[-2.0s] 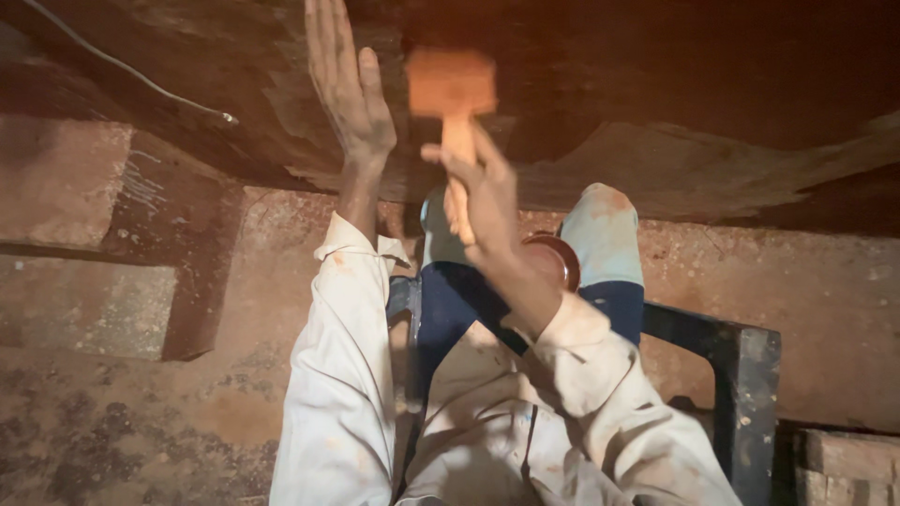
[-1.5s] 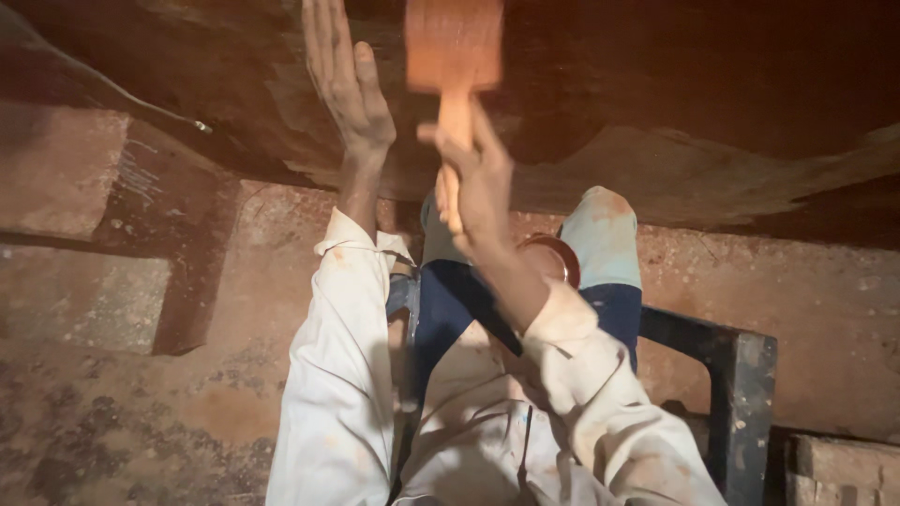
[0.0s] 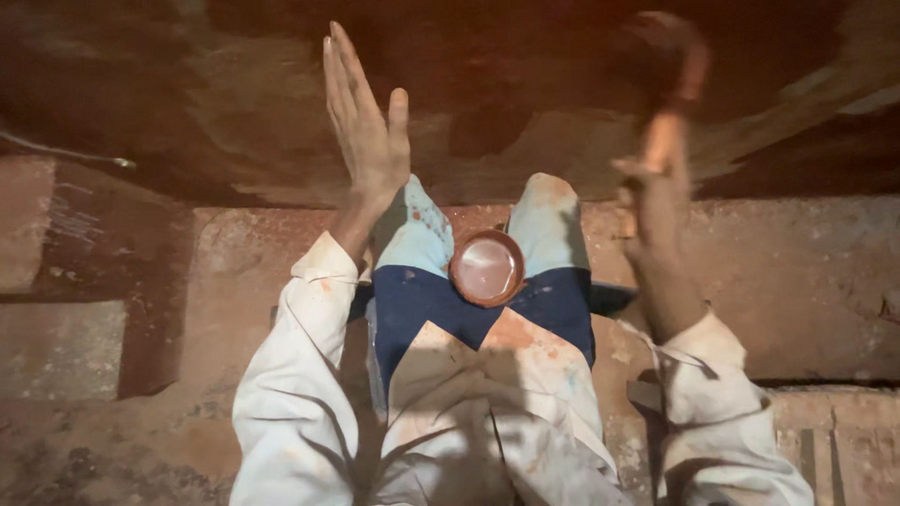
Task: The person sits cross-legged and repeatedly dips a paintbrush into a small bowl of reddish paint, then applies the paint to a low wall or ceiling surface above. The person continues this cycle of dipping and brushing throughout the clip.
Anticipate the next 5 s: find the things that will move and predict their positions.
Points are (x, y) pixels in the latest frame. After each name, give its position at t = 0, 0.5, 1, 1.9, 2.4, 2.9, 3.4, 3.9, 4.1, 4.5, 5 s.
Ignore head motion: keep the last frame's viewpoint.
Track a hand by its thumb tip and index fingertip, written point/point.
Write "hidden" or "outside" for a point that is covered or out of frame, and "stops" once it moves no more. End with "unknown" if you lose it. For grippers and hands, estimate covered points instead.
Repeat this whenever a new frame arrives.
orange-handled paintbrush: (669, 119) (535, 142) (695, 127) (585, 135) (755, 136) (595, 140) (762, 134) (681, 121) (763, 164) (543, 161) (663, 133)
left hand: (396, 89)/(334, 42) (402, 89)/(341, 41) (398, 87)/(342, 44) (404, 90)/(349, 44) (412, 91)/(359, 44) (412, 93)/(360, 44) (398, 85)/(345, 37) (386, 82)/(335, 36) (385, 82)/(338, 37) (402, 91)/(352, 41) (410, 93)/(359, 42)
right hand: (616, 170)/(664, 124) (538, 211)/(554, 146) (643, 169)/(682, 140) (566, 198)/(593, 138) (700, 163)/(751, 132) (608, 211)/(609, 136) (703, 164)/(767, 122) (651, 177)/(686, 120) (719, 168)/(767, 152) (571, 227)/(564, 154) (618, 178)/(661, 138)

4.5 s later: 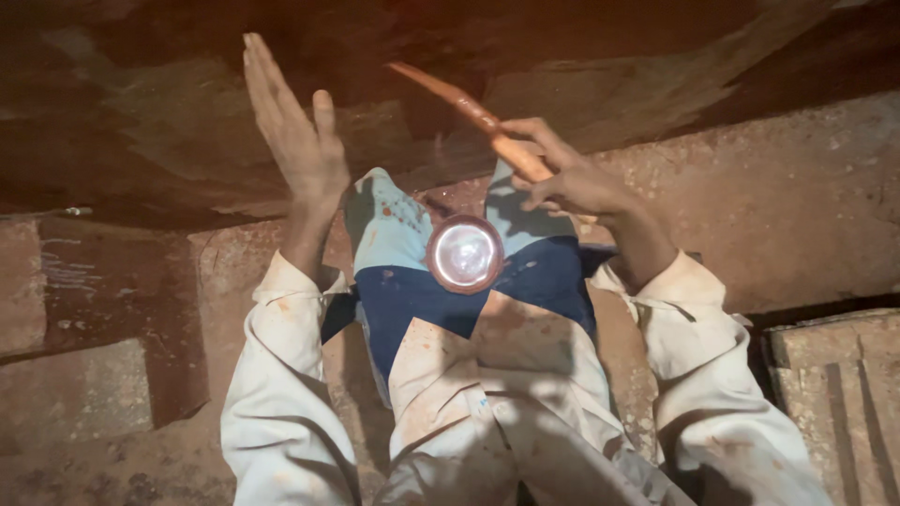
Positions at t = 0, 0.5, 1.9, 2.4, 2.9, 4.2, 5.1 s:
orange-handled paintbrush: (494, 134) (623, 76) (599, 105) (568, 87) (474, 115) (582, 80) (504, 112)
left hand: (320, 90)/(256, 47) (328, 91)/(261, 47) (391, 108)/(324, 53) (379, 104)/(313, 44) (388, 84)/(328, 30) (385, 82)/(321, 30) (369, 76)/(304, 25)
right hand: (536, 199)/(516, 121) (581, 134)/(623, 81) (545, 150)/(590, 105) (541, 149)/(578, 86) (493, 177)/(491, 96) (551, 134)/(589, 64) (518, 167)/(514, 97)

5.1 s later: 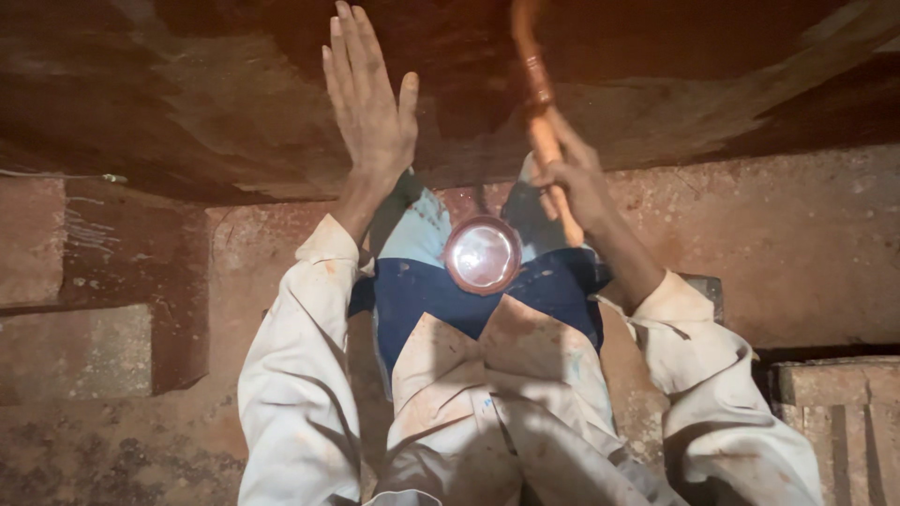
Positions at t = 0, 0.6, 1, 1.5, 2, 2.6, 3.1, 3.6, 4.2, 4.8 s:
orange-handled paintbrush: (540, 118) (646, 94) (577, 107) (535, 112) (670, 93) (646, 98) (532, 125) (673, 96) (628, 103) (529, 131)
right hand: (548, 173)/(551, 104) (601, 143)/(644, 85) (566, 156)/(589, 93) (541, 169)/(548, 97) (618, 134)/(664, 85) (611, 136)/(648, 88) (542, 174)/(544, 97) (625, 132)/(676, 81) (598, 149)/(634, 93) (549, 181)/(536, 115)

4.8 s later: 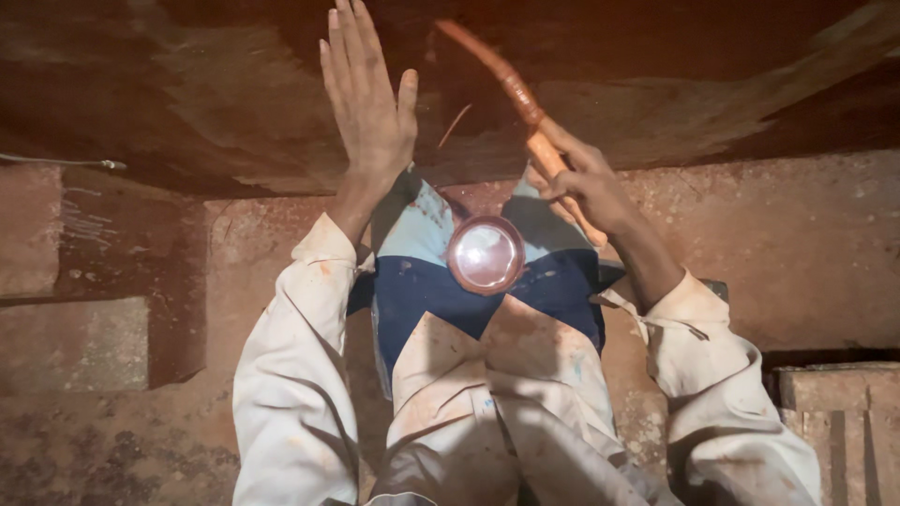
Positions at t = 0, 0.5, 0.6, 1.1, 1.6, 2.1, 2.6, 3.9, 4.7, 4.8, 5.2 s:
orange-handled paintbrush: (536, 131) (676, 81) (590, 103) (686, 98) (514, 128) (703, 89) (595, 96) (576, 113) (575, 113) (536, 128) (743, 95)
right hand: (555, 182)/(543, 114) (636, 131)/(691, 78) (580, 162)/(601, 89) (643, 127)/(701, 90) (527, 183)/(527, 109) (655, 121)/(700, 81) (587, 141)/(610, 85) (568, 162)/(592, 100) (573, 165)/(591, 96) (549, 182)/(552, 110) (705, 116)/(751, 84)

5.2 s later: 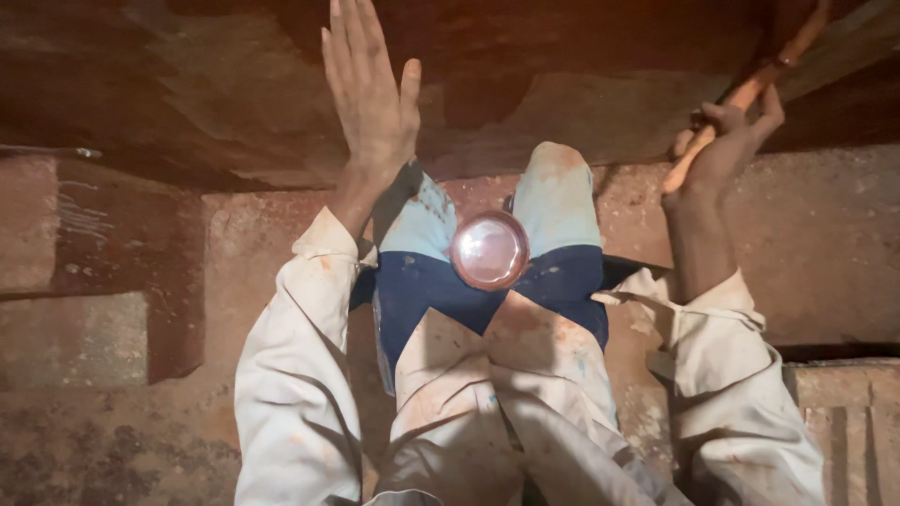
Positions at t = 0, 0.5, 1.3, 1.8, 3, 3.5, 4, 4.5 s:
orange-handled paintbrush: (752, 87) (551, 116) (564, 118) (647, 85) (742, 96) (569, 114) (642, 94) (724, 89)
right hand: (713, 109)/(760, 76) (554, 174)/(563, 98) (569, 166)/(585, 96) (625, 138)/(657, 69) (708, 115)/(760, 89) (576, 171)/(592, 97) (623, 157)/(649, 81) (677, 128)/(735, 81)

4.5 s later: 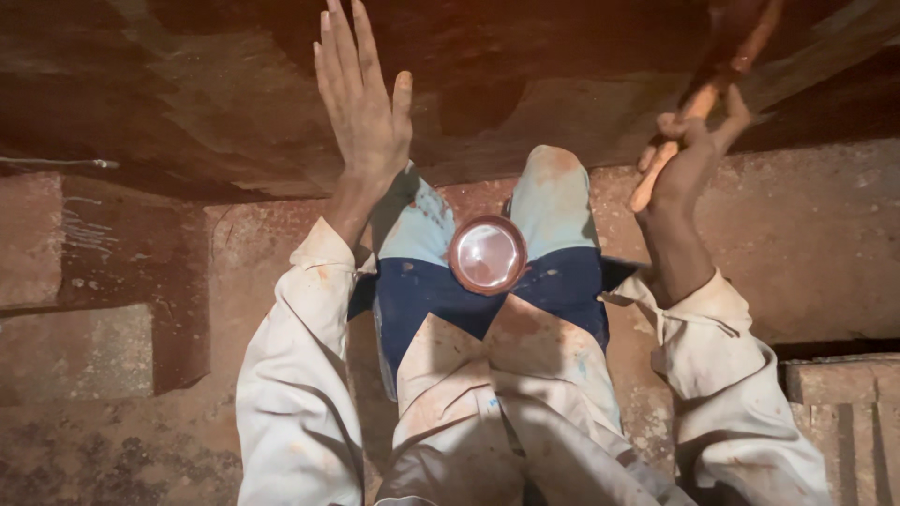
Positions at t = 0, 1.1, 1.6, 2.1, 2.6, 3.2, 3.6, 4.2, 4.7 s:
orange-handled paintbrush: (710, 90) (609, 104) (695, 104) (520, 158) (401, 121) (507, 116) (464, 107) (443, 115) (422, 121)
left hand: (406, 70)/(354, 11) (410, 74)/(359, 19) (414, 72)/(360, 13) (521, 191)/(504, 197) (416, 125)/(443, 135) (511, 128)/(513, 153) (470, 115)/(483, 135) (464, 134)/(473, 132) (430, 124)/(440, 138)
right hand: (665, 129)/(721, 81) (590, 156)/(621, 91) (652, 128)/(699, 94) (508, 208)/(536, 142) (579, 111)/(609, 58) (640, 60)/(666, 32) (648, 66)/(666, 41) (628, 69)/(643, 49) (603, 70)/(621, 31)

